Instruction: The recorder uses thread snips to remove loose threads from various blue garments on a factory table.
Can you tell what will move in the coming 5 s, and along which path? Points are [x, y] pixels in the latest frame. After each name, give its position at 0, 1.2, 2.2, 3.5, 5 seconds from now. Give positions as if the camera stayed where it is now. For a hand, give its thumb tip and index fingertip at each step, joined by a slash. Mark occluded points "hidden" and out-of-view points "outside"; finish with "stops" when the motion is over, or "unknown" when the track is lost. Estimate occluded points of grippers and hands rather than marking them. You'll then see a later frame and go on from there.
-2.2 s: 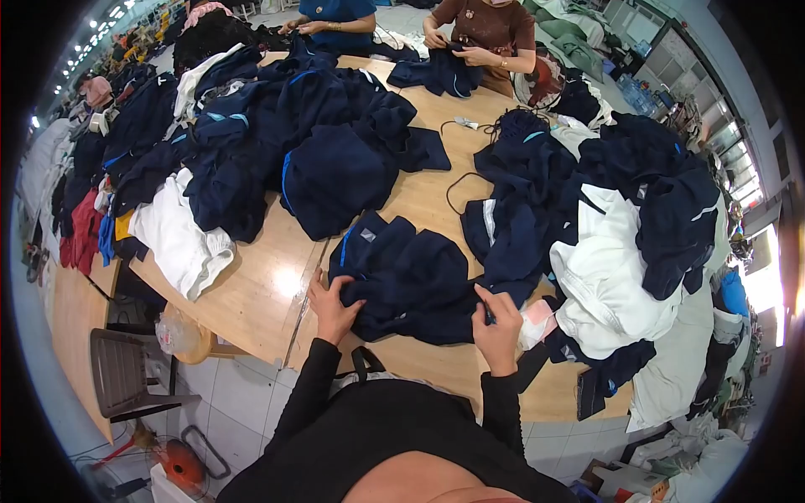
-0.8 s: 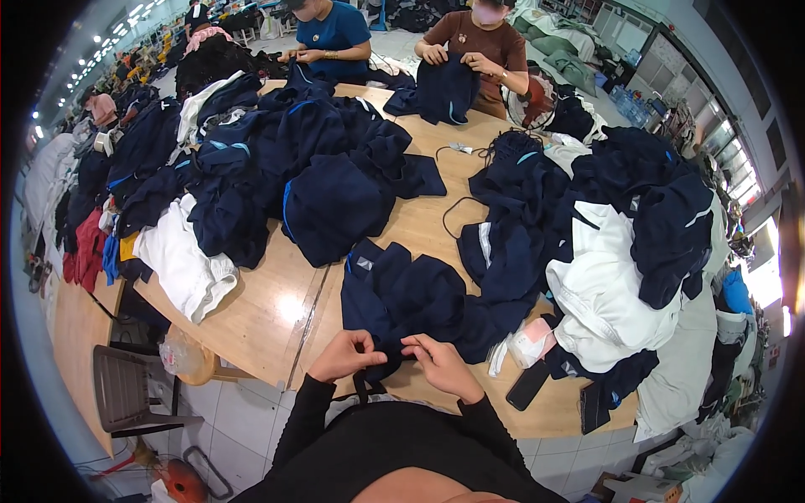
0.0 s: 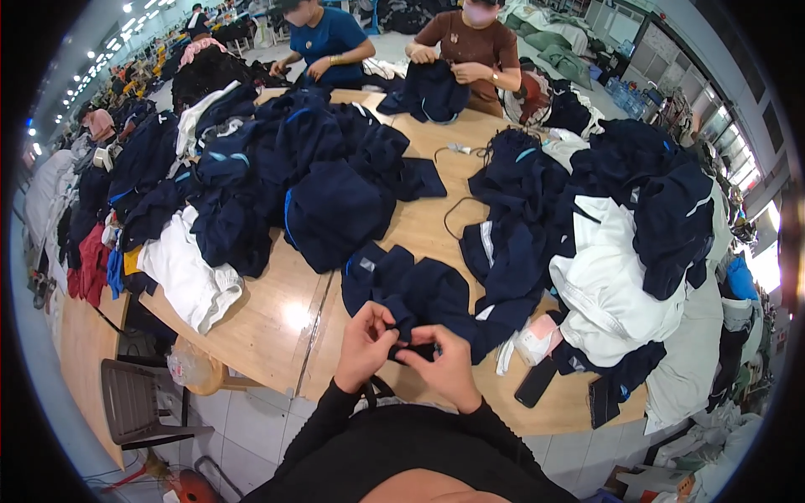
navy shorts with blue stripes: [413, 302] [433, 321] [383, 310] [351, 339] [378, 306]
blue-handled thread snips: hidden [514, 347] [502, 343] [513, 327] [481, 322]
left hand: [394, 329]/[388, 321] [398, 347]/[386, 338] [394, 345]/[384, 346] [260, 285]/[248, 270] [341, 311]/[338, 312]
right hand: [401, 353]/[415, 332] [491, 340]/[499, 310] [486, 335]/[481, 332] [493, 321]/[488, 319] [469, 308]/[468, 304]

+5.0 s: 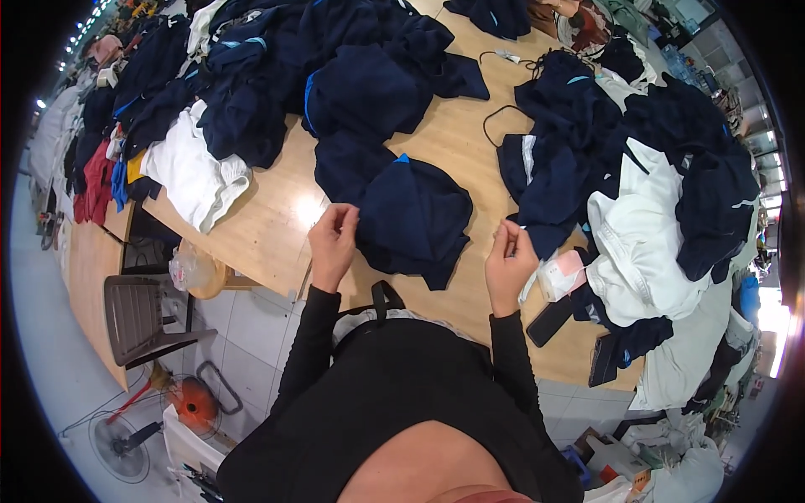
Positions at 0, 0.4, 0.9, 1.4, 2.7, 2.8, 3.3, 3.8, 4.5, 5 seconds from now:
navy shorts with blue stripes: [400, 211] [401, 210] [409, 215] [401, 223] [422, 224] [418, 225] [398, 214] [384, 214] [389, 206] [335, 218]
blue-handled thread snips: [511, 248] [518, 252] [526, 257] [549, 260] [533, 258] [526, 255] [484, 252] [455, 263] [511, 255] [542, 251]
left hand: [357, 213]/[354, 213] [429, 214]/[412, 217] [334, 212]/[349, 205] [285, 212]/[299, 206] [418, 282]/[401, 274] [412, 290]/[399, 288] [416, 225]/[423, 202] [418, 241]/[419, 205] [421, 247]/[423, 208] [218, 202]/[214, 194]
right hand: [501, 229]/[501, 225] [470, 190]/[480, 186] [532, 233]/[527, 234] [563, 244]/[549, 230] [508, 243]/[502, 236] [507, 237]/[502, 230] [484, 250]/[477, 239] [437, 261]/[449, 250] [437, 258]/[443, 258] [534, 237]/[532, 230]

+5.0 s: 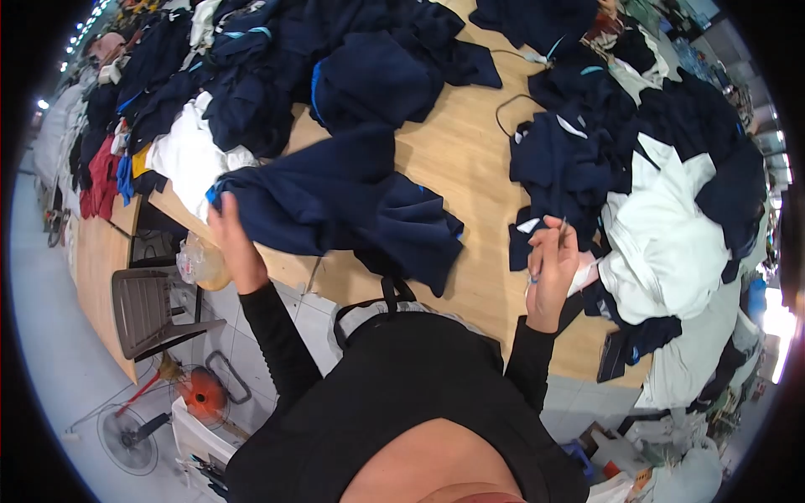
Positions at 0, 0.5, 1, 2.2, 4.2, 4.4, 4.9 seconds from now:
navy shorts with blue stripes: [346, 207] [365, 206] [365, 210] [408, 227] [415, 214] [412, 214] [372, 221]
blue-handled thread snips: [556, 244] [492, 249] [489, 241] [555, 256] [528, 261] [531, 260] [495, 246]
left hand: [225, 195]/[221, 186] [427, 271]/[419, 236] [428, 206]/[435, 206] [407, 235]/[419, 232] [308, 198]/[333, 175] [312, 202]/[332, 180] [283, 217]/[273, 195]
right hand: [548, 230]/[547, 222] [468, 249]/[475, 233] [464, 244]/[466, 228] [547, 235]/[545, 233] [532, 235]/[527, 236] [532, 236]/[527, 235] [475, 240]/[468, 239]

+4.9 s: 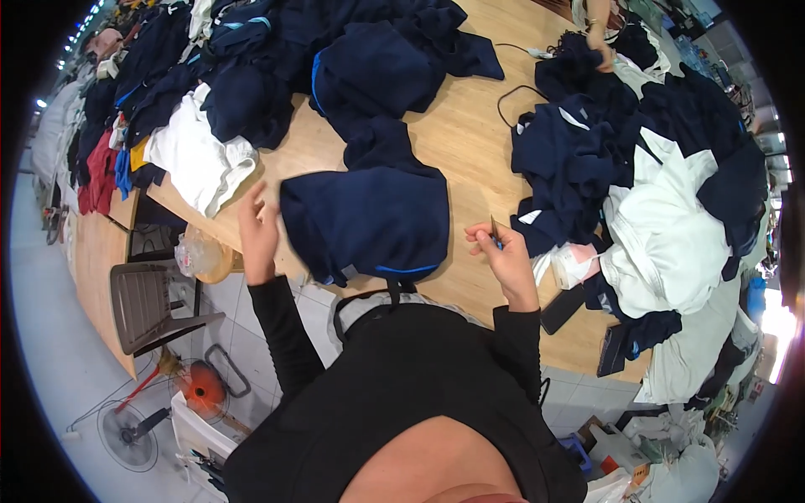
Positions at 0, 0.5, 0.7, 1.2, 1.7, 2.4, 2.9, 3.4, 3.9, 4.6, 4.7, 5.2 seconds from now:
navy shorts with blue stripes: [371, 211] [434, 195] [439, 209] [423, 217] [420, 208] [412, 202] [403, 211] [392, 215] [393, 200] [396, 212] stops
blue-handled thread snips: [496, 236] [507, 211] [588, 217] [550, 246] [530, 259] [492, 284] hidden hidden hidden hidden hidden hidden
left hand: [281, 208]/[270, 186] [403, 220]/[408, 214] [352, 200]/[363, 189] [399, 221]/[389, 189] [463, 224]/[447, 208] [456, 221]/[442, 205] [349, 194]/[338, 185] [399, 212]/[415, 227] [396, 195]/[404, 173] [415, 218]/[411, 221] [414, 215]/[403, 223] [435, 230]/[429, 219]
right hand: [476, 230]/[468, 229] [487, 208]/[496, 185] [568, 196]/[567, 175] [539, 227]/[533, 224] [518, 245]/[517, 242] [496, 216]/[509, 204] [471, 240]/[466, 226] [463, 200]/[462, 178] [475, 219]/[474, 217] [453, 225]/[458, 225] [453, 226]/[457, 226] [443, 245]/[451, 245]

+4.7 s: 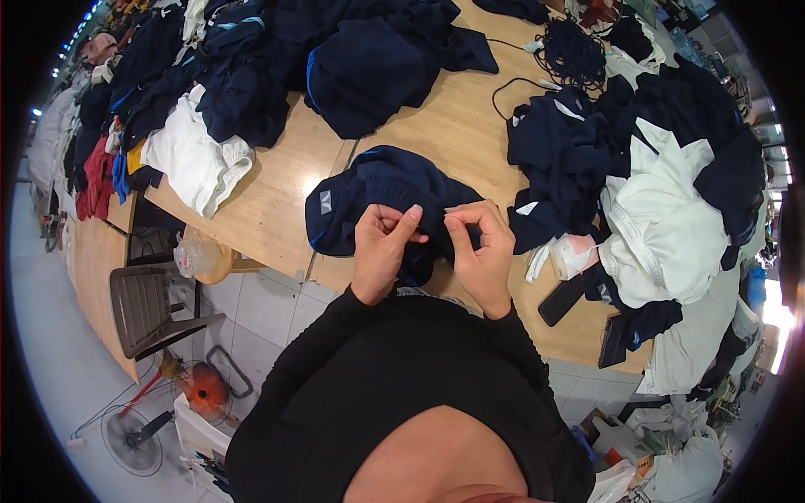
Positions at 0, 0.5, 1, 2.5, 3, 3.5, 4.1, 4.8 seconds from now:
navy shorts with blue stripes: [396, 201] [396, 199] [407, 205] [393, 206] [393, 204] [407, 208] [406, 203] [423, 202]
blue-handled thread snips: hidden hidden [492, 267] [469, 242] [468, 241] [517, 239] [510, 270] [510, 270]
left hand: [413, 209]/[402, 216] [434, 223]/[428, 212] [409, 203]/[398, 173] [429, 237]/[421, 189] [431, 236]/[426, 187] [393, 209]/[379, 173] [347, 199]/[323, 187] [335, 175]/[343, 167]
right hand: [451, 218]/[456, 218] [442, 237]/[450, 237] [485, 275]/[503, 264] [450, 234]/[467, 226] [450, 231]/[466, 224] [509, 241]/[520, 241] [442, 258]/[461, 247] [530, 216]/[522, 191]

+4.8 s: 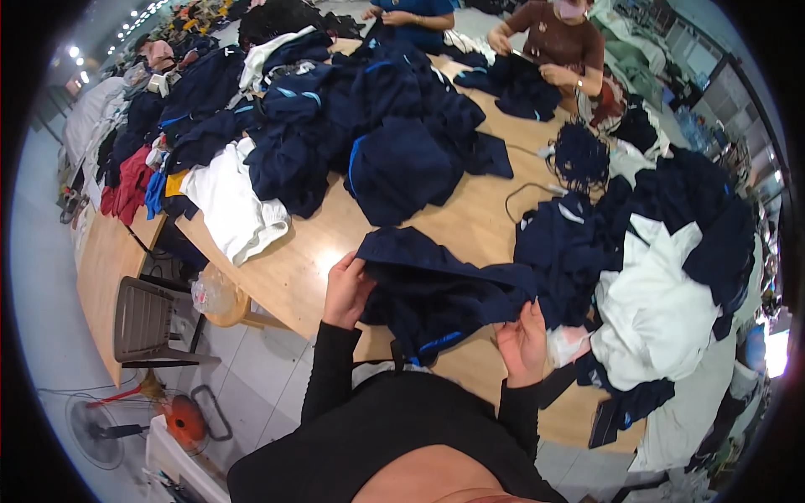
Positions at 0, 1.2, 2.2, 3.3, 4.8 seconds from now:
navy shorts with blue stripes: [438, 289] [401, 305] [411, 293] [418, 297] [491, 339]
left hand: [363, 255]/[371, 249] [282, 258]/[288, 259] [285, 259]/[302, 248] [276, 251]/[292, 248] [508, 321]/[502, 324]
right hand: [527, 306]/[522, 285] [550, 307]/[536, 305] [549, 308]/[532, 299] [550, 311]/[529, 299] [554, 352]/[534, 336]

